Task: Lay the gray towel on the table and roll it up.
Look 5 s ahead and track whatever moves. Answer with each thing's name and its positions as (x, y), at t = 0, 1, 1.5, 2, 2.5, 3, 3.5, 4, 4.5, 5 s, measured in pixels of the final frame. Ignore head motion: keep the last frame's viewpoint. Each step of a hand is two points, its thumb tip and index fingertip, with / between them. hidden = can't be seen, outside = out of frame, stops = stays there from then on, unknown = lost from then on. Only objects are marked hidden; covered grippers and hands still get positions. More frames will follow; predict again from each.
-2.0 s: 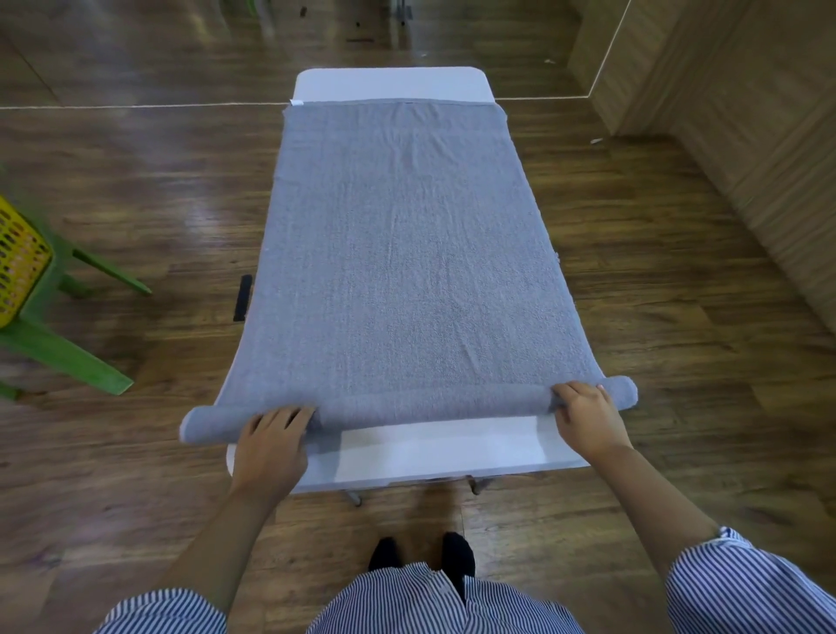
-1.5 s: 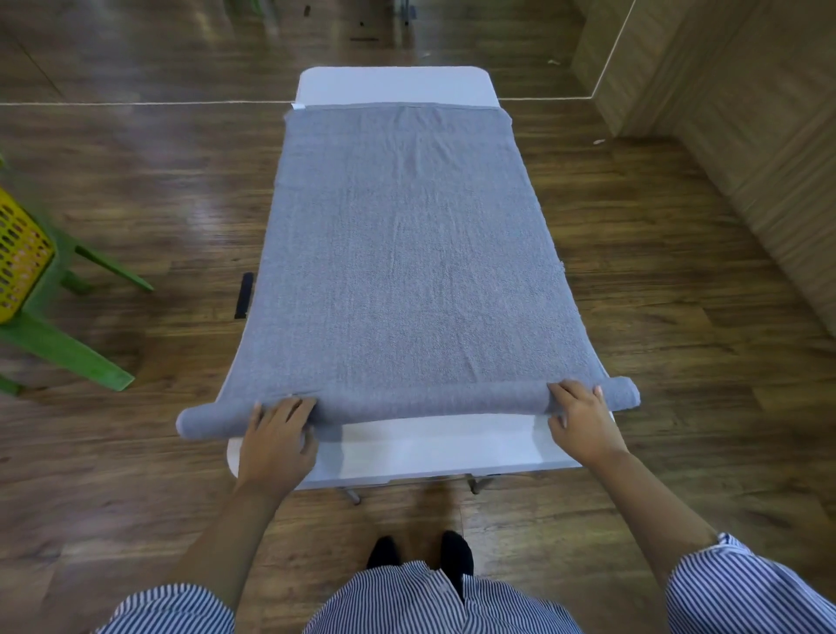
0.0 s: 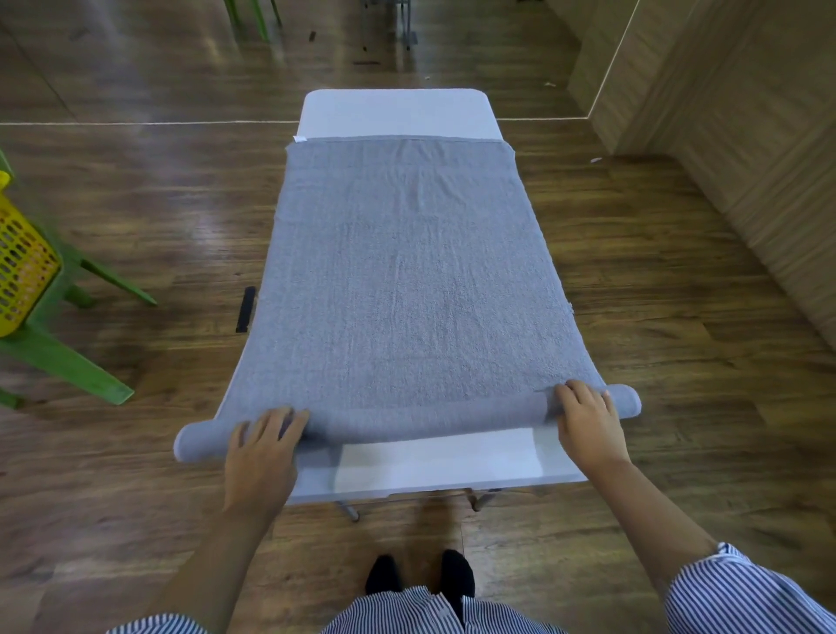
gray towel: (408, 290) (409, 290) (409, 302) (407, 296) (407, 299) (406, 303) (407, 304) (407, 312) (407, 303) (408, 312)
left hand: (279, 449)/(298, 418) (300, 444)/(299, 419) (286, 440)/(289, 427) (285, 447)/(294, 424) (287, 432)/(294, 413) (291, 447)/(292, 437) (292, 454)/(296, 423) (291, 440)/(293, 428) (289, 449)/(294, 418) (283, 432)/(289, 407)

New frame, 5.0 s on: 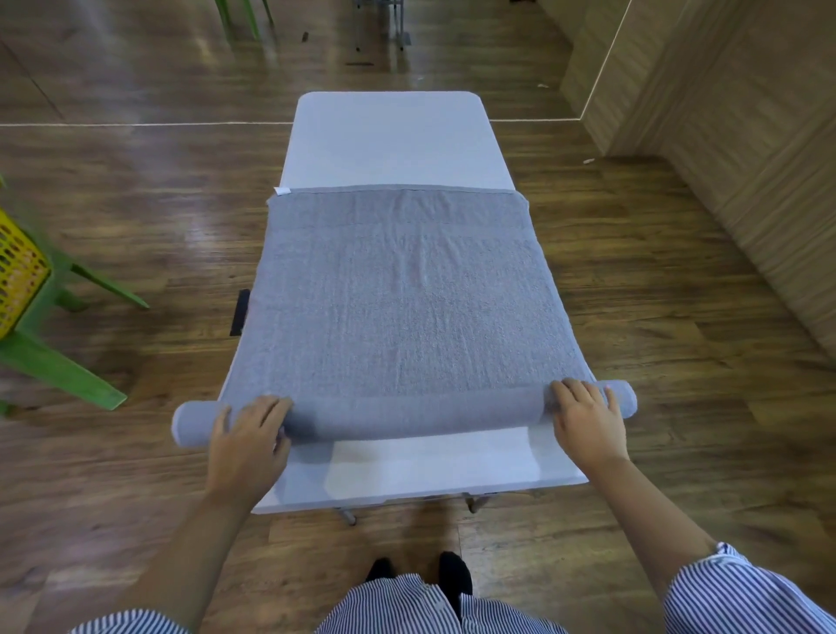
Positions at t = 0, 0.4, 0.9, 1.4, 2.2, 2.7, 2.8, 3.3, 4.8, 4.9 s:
gray towel: (404, 318) (404, 319) (405, 320) (405, 333) (408, 339) (407, 331) (407, 332) (408, 344) (404, 363) (404, 365)
left hand: (279, 439)/(285, 414) (286, 441)/(290, 421) (292, 450)/(298, 409) (293, 441)/(296, 423) (287, 438)/(289, 423) (289, 445)/(297, 408) (290, 442)/(297, 412) (291, 448)/(295, 413) (286, 449)/(291, 422) (289, 458)/(294, 425)
right hand: (566, 422)/(559, 399) (561, 423)/(553, 403) (545, 411)/(543, 392) (549, 414)/(543, 404) (556, 413)/(559, 416) (544, 419)/(543, 385) (548, 418)/(544, 389) (548, 413)/(545, 387) (563, 413)/(551, 391) (556, 423)/(547, 391)

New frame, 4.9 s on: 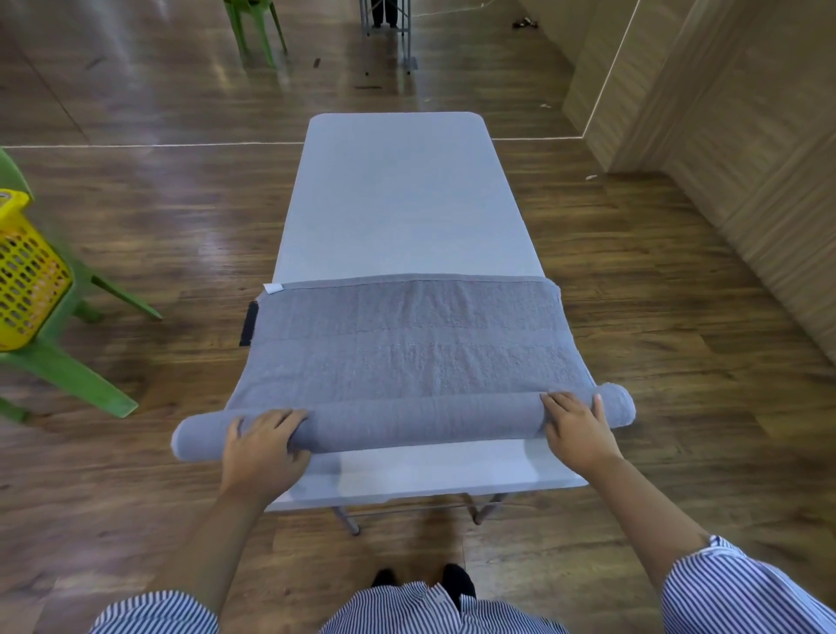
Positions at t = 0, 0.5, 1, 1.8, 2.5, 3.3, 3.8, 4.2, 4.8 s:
gray towel: (406, 367) (407, 377) (406, 371) (407, 376) (405, 391) (404, 399) stops
left hand: (295, 455)/(300, 424) (284, 437)/(292, 421) (293, 450)/(297, 428) (291, 449)/(296, 421) (294, 468)/(302, 425) (298, 463)/(297, 427) (298, 428)/(299, 405) (284, 457)/(302, 421) (296, 450)/(300, 413)
right hand: (554, 425)/(546, 394) (557, 416)/(549, 401) (560, 420)/(549, 396) (558, 416)/(548, 390) (558, 435)/(544, 398) (546, 420)/(540, 385) (545, 400)/(540, 381) (552, 416)/(535, 389) (544, 418)/(533, 374)

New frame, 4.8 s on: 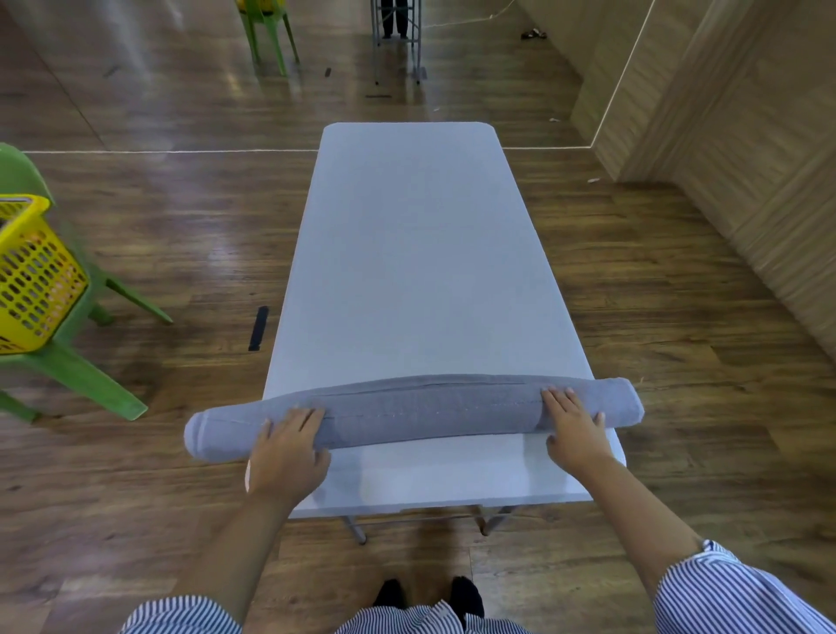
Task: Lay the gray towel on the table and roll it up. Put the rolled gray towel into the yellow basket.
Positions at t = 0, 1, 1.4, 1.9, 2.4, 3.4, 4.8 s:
gray towel: (418, 410) (420, 391) (423, 398) (379, 365) (376, 361) (399, 361) (349, 365)
left hand: (311, 457)/(315, 420) (312, 369)/(333, 356) (317, 365)/(339, 335) (323, 337)/(341, 306) (336, 350)/(360, 304) (362, 395)/(373, 322) (311, 392)/(316, 330)
right hand: (559, 430)/(549, 385) (542, 351)/(505, 333) (513, 335)/(522, 317) (410, 330)/(392, 311) (407, 328)/(393, 330) (427, 400)/(426, 318) (374, 377)/(354, 327)

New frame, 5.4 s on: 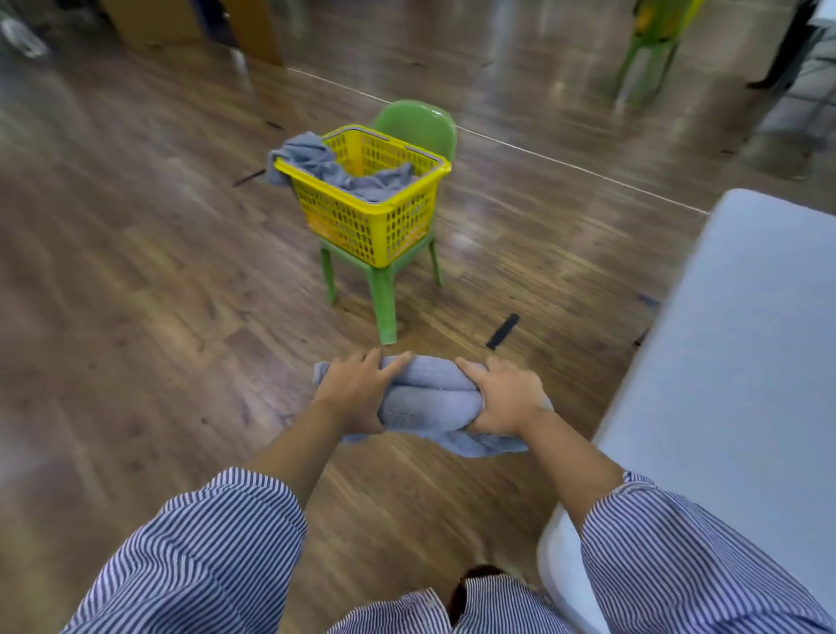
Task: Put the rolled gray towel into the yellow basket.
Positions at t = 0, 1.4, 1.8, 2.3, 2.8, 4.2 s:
gray towel: (431, 396) (323, 172) (347, 152) (365, 141) (381, 152) (396, 186)
left hand: (389, 415)/(408, 345) (296, 184)/(313, 153) (320, 164)/(332, 140) (337, 152)/(354, 130) (356, 160)/(371, 141) (371, 191)/(389, 176)
right hand: (454, 420)/(453, 352) (331, 178)/(347, 157) (354, 156)/(373, 151) (369, 151)/(391, 143) (382, 165)/(403, 153) (399, 191)/(418, 186)

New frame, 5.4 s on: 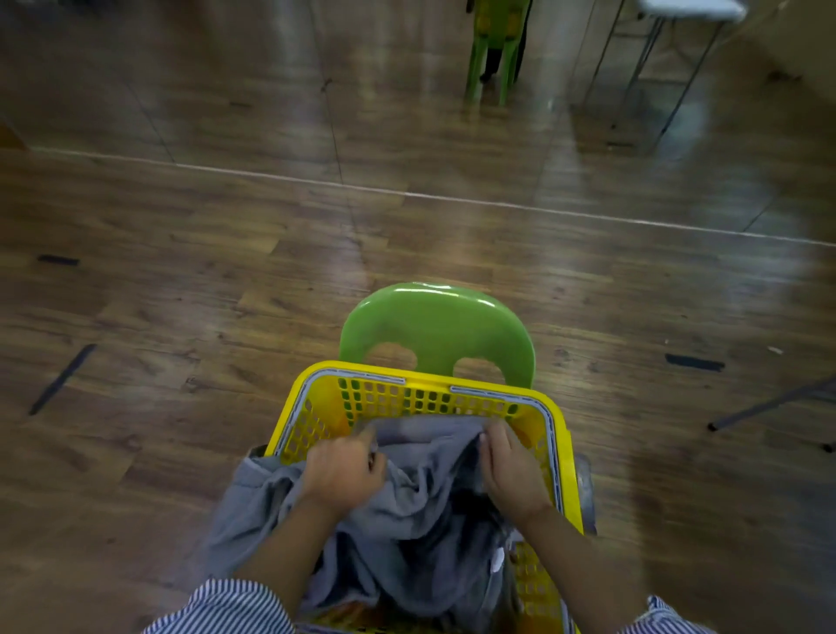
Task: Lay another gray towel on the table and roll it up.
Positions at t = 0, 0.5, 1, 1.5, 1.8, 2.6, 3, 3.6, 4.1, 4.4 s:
gray towel: (411, 503) (423, 436) (450, 411) (403, 413) (405, 392) (398, 350) (364, 340) (408, 374) (377, 304) (377, 303)
left hand: (378, 443)/(369, 434) (368, 323)/(353, 333) (458, 283)/(457, 288) (338, 200)/(345, 235) (259, 207)/(271, 229) (367, 39)/(366, 26) outside (387, 133)/(391, 67) outside outside
right hand: (479, 426)/(478, 437) (517, 281)/(513, 298) (503, 199)/(500, 212) (446, 378)/(456, 377) (479, 291)/(473, 304) (438, 280)/(448, 269) (393, 304)/(398, 283) (417, 105)/(399, 92) (491, 275)/(557, 296) (545, 220)/(581, 247)

